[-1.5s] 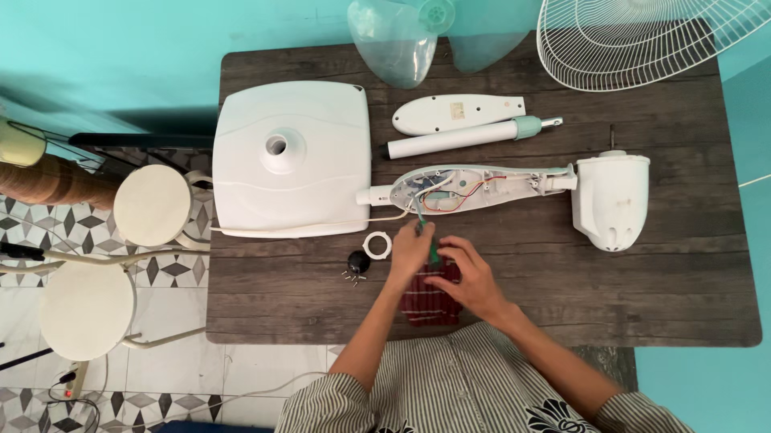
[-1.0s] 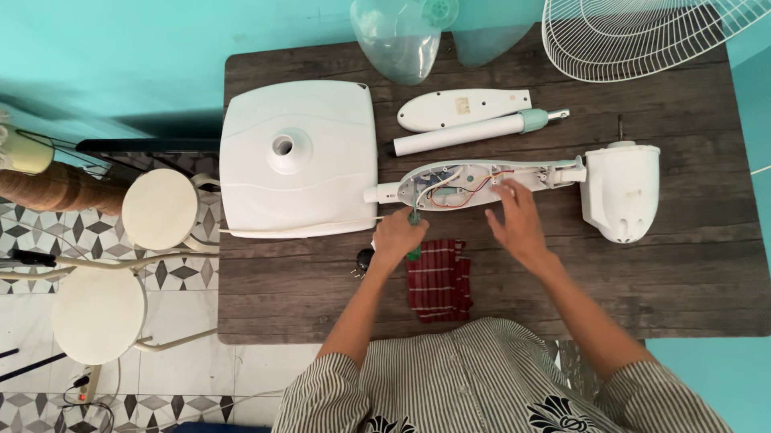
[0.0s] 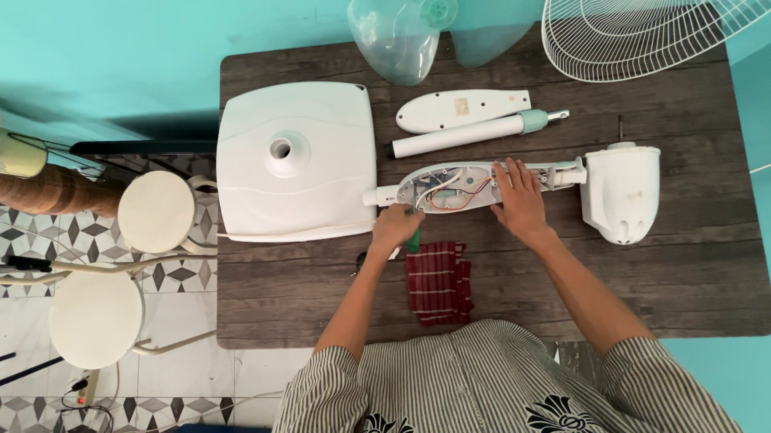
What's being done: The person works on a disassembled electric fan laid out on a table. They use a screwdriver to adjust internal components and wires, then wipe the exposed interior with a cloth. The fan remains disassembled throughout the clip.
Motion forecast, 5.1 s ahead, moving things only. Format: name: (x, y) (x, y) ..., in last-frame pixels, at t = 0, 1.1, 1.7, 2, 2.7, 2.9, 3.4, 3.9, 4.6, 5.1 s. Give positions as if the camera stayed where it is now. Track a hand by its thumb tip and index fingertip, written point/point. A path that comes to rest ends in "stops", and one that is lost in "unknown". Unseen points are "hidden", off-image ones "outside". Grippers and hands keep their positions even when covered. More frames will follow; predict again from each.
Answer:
green-handled screwdriver: (416, 221) (409, 200) (411, 201) (407, 201) (403, 205) (399, 207) (404, 201) stops
left hand: (422, 214)/(410, 207) (411, 215)/(405, 212) (417, 214)/(410, 215) (407, 208)/(406, 224) (401, 224)/(398, 209) (394, 228)/(392, 206) (407, 215)/(407, 215) (409, 220)/(394, 196) (396, 216)/(399, 216) (405, 215)/(398, 216)

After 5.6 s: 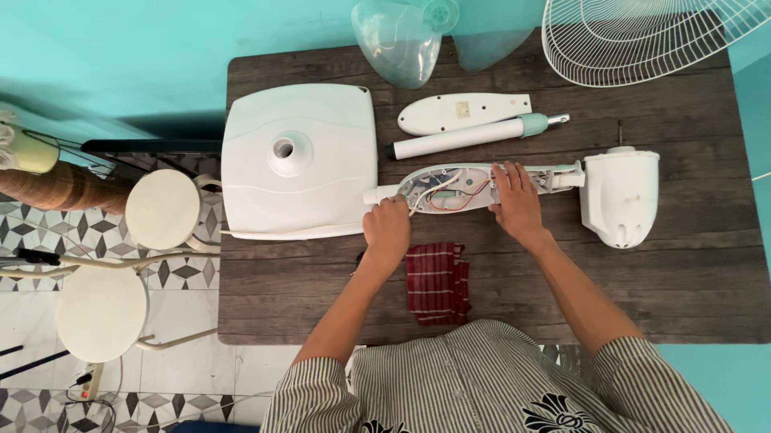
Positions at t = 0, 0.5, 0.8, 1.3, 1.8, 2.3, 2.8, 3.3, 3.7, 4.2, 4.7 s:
left hand: (395, 215)/(394, 204) (409, 209)/(400, 217) (406, 211)/(396, 210) (397, 232)/(396, 206) (408, 215)/(396, 214) (401, 213)/(391, 202) (408, 208)/(395, 216) (399, 215)/(392, 198) (413, 214)/(396, 207) (407, 208)/(394, 220) (404, 218)/(396, 199)

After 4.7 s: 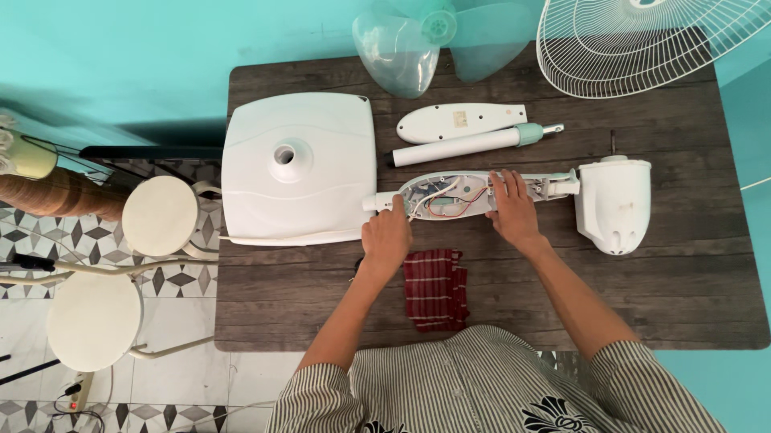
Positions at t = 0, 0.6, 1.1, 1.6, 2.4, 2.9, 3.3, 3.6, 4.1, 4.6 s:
left hand: (403, 222)/(396, 203) (409, 216)/(396, 209) (406, 221)/(396, 208) (411, 215)/(397, 218) (412, 221)/(396, 206) (411, 215)/(397, 210) (406, 224)/(398, 210) (413, 218)/(398, 218) (406, 225)/(397, 204) (414, 215)/(398, 221)

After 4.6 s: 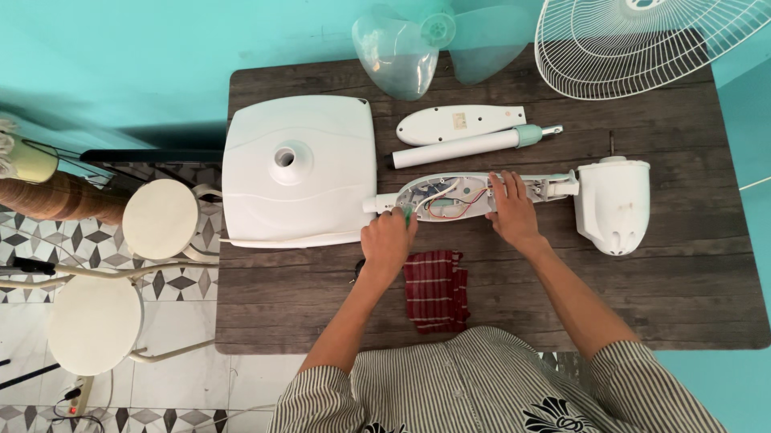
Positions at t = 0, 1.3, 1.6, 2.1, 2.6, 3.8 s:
left hand: (414, 215)/(398, 221) (417, 212)/(400, 205) (407, 230)/(399, 211) (413, 216)/(397, 222) (408, 232)/(398, 205) (403, 232)/(398, 212)

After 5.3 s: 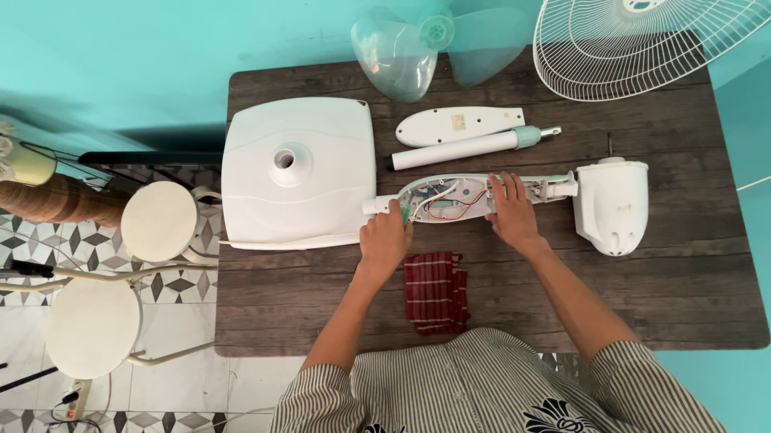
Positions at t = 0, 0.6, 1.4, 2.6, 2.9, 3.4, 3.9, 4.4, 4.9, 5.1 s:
left hand: (408, 224)/(395, 212) (411, 212)/(394, 220) (409, 215)/(392, 215) (409, 214)/(392, 223) (412, 214)/(392, 212) (400, 234)/(396, 211) (408, 228)/(395, 219) (409, 224)/(393, 228) (409, 221)/(393, 225) (408, 217)/(397, 219)

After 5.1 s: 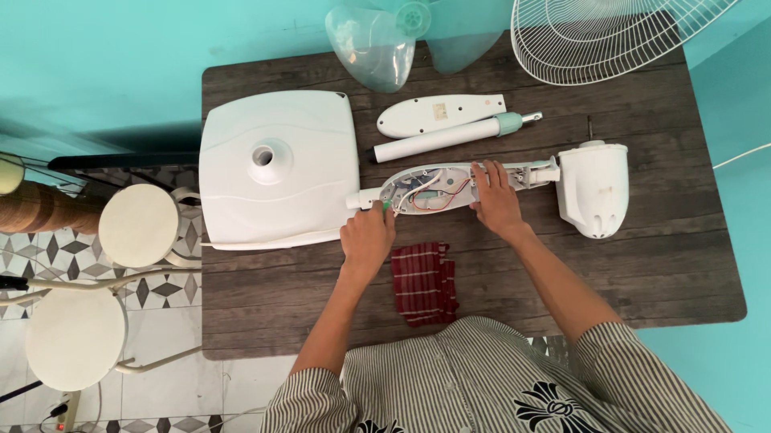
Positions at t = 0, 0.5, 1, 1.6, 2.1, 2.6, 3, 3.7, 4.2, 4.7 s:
green-handled screwdriver: (387, 207) (387, 208) (386, 210) (383, 211) (382, 216) (426, 239) (453, 237) (468, 249) stops
left hand: (391, 211)/(379, 213) (389, 225)/(376, 213) (391, 217)/(375, 226) (387, 216)/(373, 229) (380, 225)/(372, 228) (411, 259)/(406, 242) (438, 264)/(435, 242) (461, 281)/(454, 267) (469, 276)/(450, 260) (400, 214)/(397, 205)

